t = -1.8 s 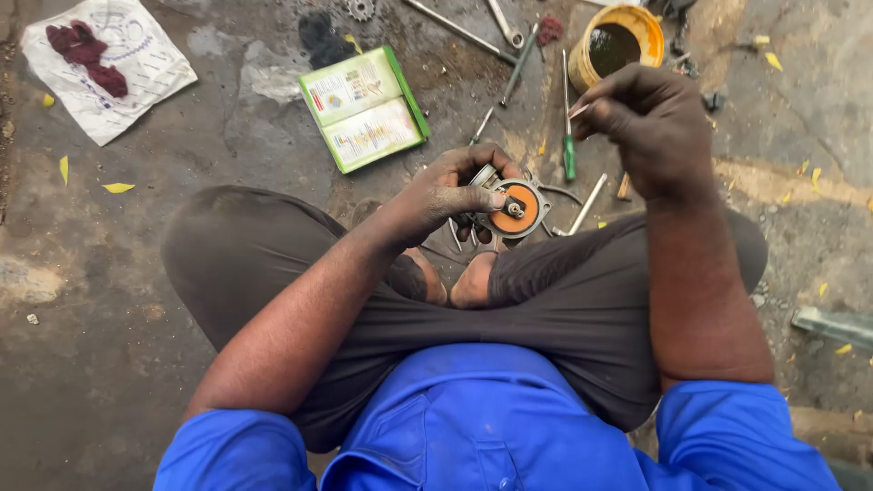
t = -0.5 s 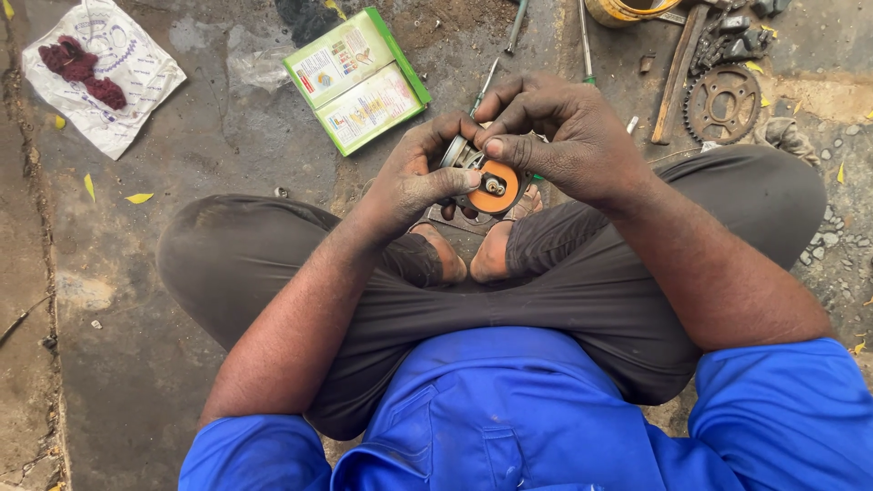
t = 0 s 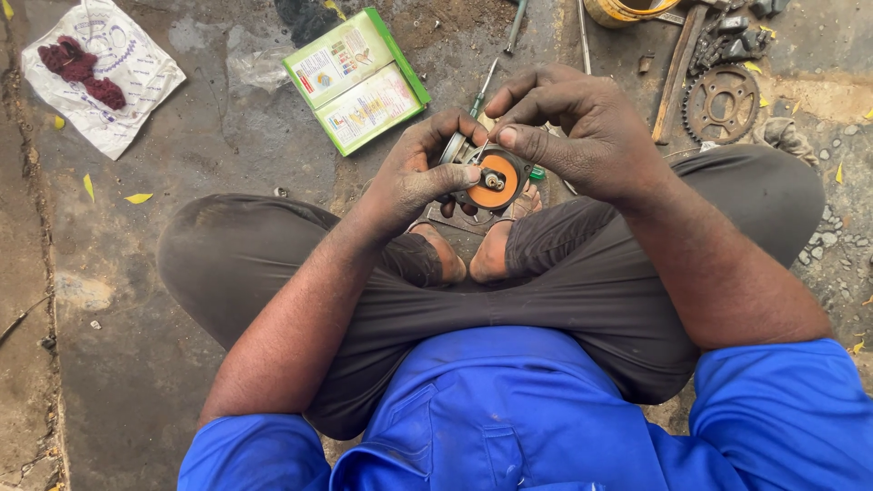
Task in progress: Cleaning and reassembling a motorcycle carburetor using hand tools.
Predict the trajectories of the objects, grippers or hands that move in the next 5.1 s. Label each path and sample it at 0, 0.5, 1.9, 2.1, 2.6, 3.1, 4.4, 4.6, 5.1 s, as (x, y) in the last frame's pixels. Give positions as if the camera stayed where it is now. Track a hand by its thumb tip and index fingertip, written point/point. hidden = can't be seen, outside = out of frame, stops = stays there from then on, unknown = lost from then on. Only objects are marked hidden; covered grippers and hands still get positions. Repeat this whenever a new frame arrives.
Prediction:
carburetor body with orange float: (487, 176) (487, 177) (488, 177) (491, 173) (447, 121) (462, 124) (527, 278) (557, 375) (489, 153)
left hand: (477, 174)/(482, 143) (471, 163)/(481, 145) (464, 162)/(484, 145) (465, 179)/(486, 143) (435, 143)/(442, 99) (444, 149)/(453, 103) (483, 303)/(521, 236) (504, 386)/(536, 319) (470, 182)/(476, 132)
right hand: (507, 142)/(503, 135) (503, 146)/(496, 137) (498, 149)/(495, 142) (504, 137)/(498, 133) (507, 120)/(510, 127) (500, 129)/(496, 113) (613, 291)/(614, 263) (676, 417)/(660, 368) (579, 153)/(557, 149)

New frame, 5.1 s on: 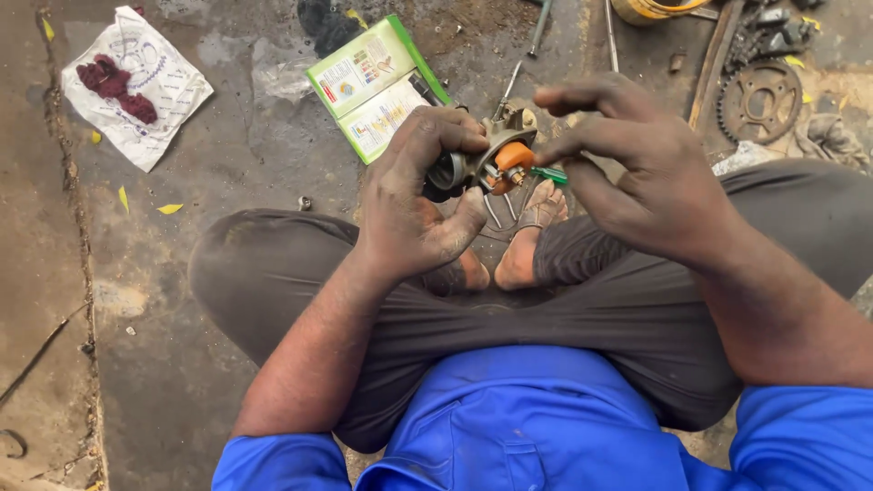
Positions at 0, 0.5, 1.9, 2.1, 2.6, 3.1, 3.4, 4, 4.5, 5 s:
carburetor body with orange float: (484, 164) (473, 146) hidden (413, 103) (457, 146) (449, 162) (448, 163) (450, 170) (453, 176) (456, 179)
grey metal float bowl: hidden hidden (467, 136) (501, 135) (472, 158) (440, 183) (440, 184) (456, 163) (474, 163) (488, 164)
left hand: (467, 192)/(470, 144) (457, 170)/(455, 124) unknown
right hand: (574, 161)/(551, 158) (583, 105)/(560, 96) (490, 145)/(463, 112) (549, 131)/(505, 78) (512, 158)/(497, 88) (489, 182)/(456, 134) (491, 182)/(459, 139) (490, 172)/(481, 83) (504, 183)/(495, 106) (529, 137)/(533, 124)

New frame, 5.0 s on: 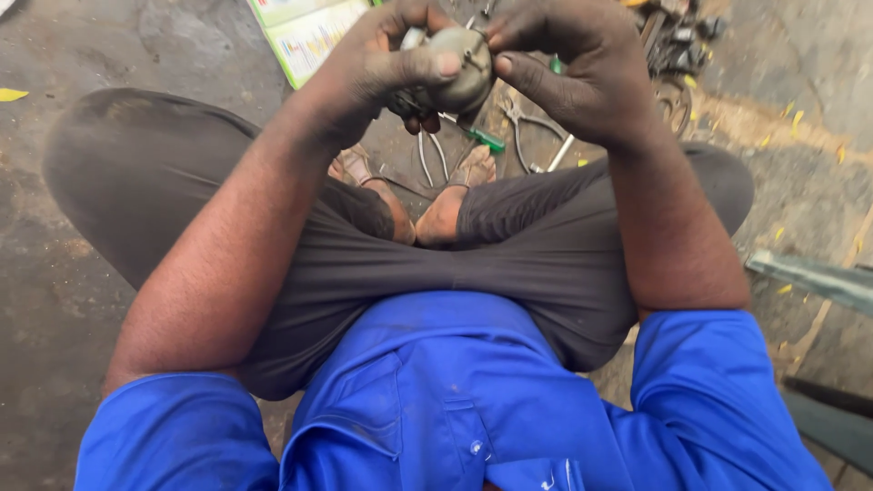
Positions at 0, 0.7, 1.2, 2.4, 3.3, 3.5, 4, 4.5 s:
carburetor body with orange float: (413, 93) (421, 100) (417, 81) hidden outside outside outside outside
grey metal float bowl: (457, 71) (465, 77) (460, 63) hidden outside outside outside outside
short green-handled screwdriver: (475, 134) (475, 134) (475, 134) (460, 88) (533, 23) (530, 21) (537, 17) (528, 37)
left hand: (449, 61)/(457, 51) (463, 77)/(462, 67) (450, 63)/(428, 87) unknown
right hand: (499, 63)/(506, 50) (520, 72)/(514, 59) (510, 83)/(508, 73) (479, 105)/(467, 82) (551, 51)/(552, 15) (553, 52)/(551, 15) (546, 29)/(553, 2) (543, 26)/(539, 40)

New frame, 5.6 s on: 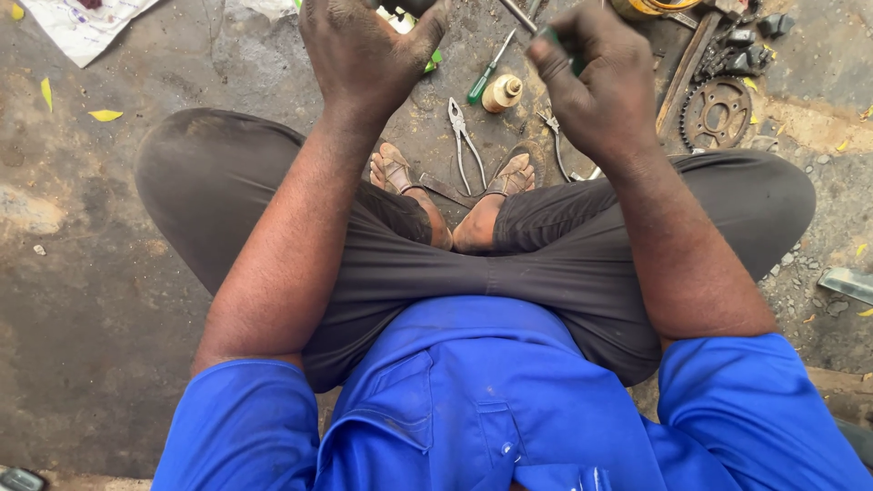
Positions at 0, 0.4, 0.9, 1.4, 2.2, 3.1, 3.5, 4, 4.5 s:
carburetor body with orange float: (389, 8) (387, 6) (383, 1) outside outside outside outside (414, 39) (425, 58)
grey metal float bowl: (413, 4) (417, 4) outside outside outside outside outside outside (459, 33)
short green-handled screwdriver: (542, 37) (539, 42) (543, 39) (548, 44) (538, 52) (541, 47) (533, 41) (574, 19) (582, 43)
left hand: (440, 12)/outside (441, 17)/outside (442, 14)/outside (442, 13)/outside (438, 12)/outside (441, 5)/outside (446, 3)/outside outside (420, 5)/(441, 26)
right hand: (534, 49)/(551, 46) (534, 50)/(548, 49) (540, 40)/(550, 43) (535, 50)/(553, 44) (520, 55)/(534, 39) (522, 58)/(535, 32) (533, 46)/(529, 44) (600, 42)/(634, 4) outside/(623, 15)

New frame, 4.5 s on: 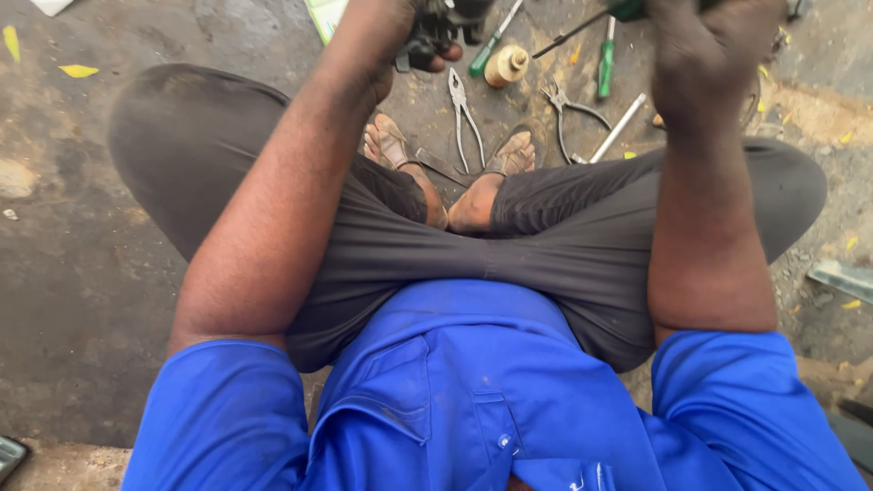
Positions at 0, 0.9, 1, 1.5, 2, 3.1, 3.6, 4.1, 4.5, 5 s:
carburetor body with orange float: (434, 30) (415, 19) (416, 16) outside (437, 31) (442, 62) (438, 63) (437, 57) stops
grey metal float bowl: (471, 5) outside outside outside outside (483, 30) (480, 30) (478, 22) stops
short green-handled screwdriver: (611, 11) (416, 141) stops
slim dark green-handled screwdriver: (494, 40) (494, 40) (489, 16) outside outside outside outside outside outside outside
left hand: outside outside outside outside outside outside/(466, 18) outside/(465, 20) outside/(460, 14) stops
right hand: outside (473, 76)/(471, 67) (468, 74)/(467, 67) outside outside outside outside outside outside outside

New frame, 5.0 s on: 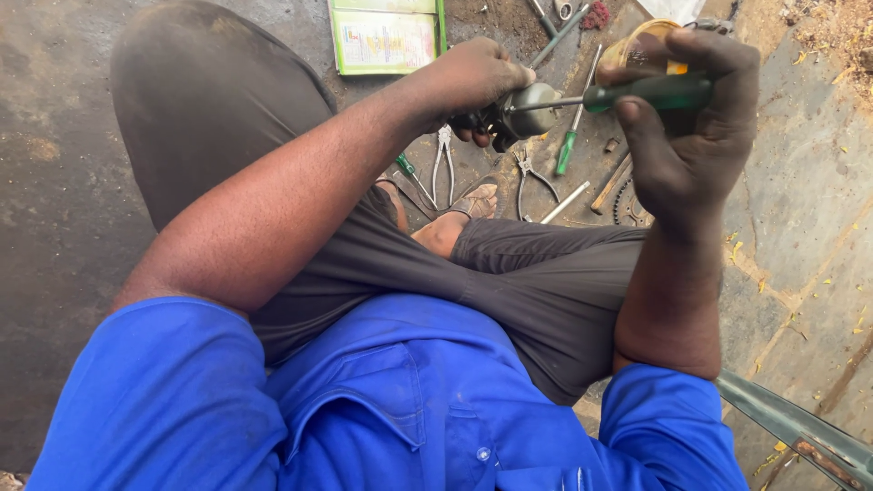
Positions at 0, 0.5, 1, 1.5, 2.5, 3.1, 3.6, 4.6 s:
left hand: (524, 76)/(516, 98) (527, 78)/(518, 102) (524, 78)/(517, 104) (524, 78)/(515, 97) (526, 76)/(517, 104) (527, 75)/(514, 99) (527, 75)/(516, 98) (517, 68)/(502, 81)
right hand: (611, 93)/(683, 42) (603, 101)/(682, 43) (605, 98)/(670, 43) (606, 99)/(673, 42) (602, 106)/(669, 55) (605, 103)/(672, 58) (611, 103)/(671, 51) (599, 101)/(642, 76)

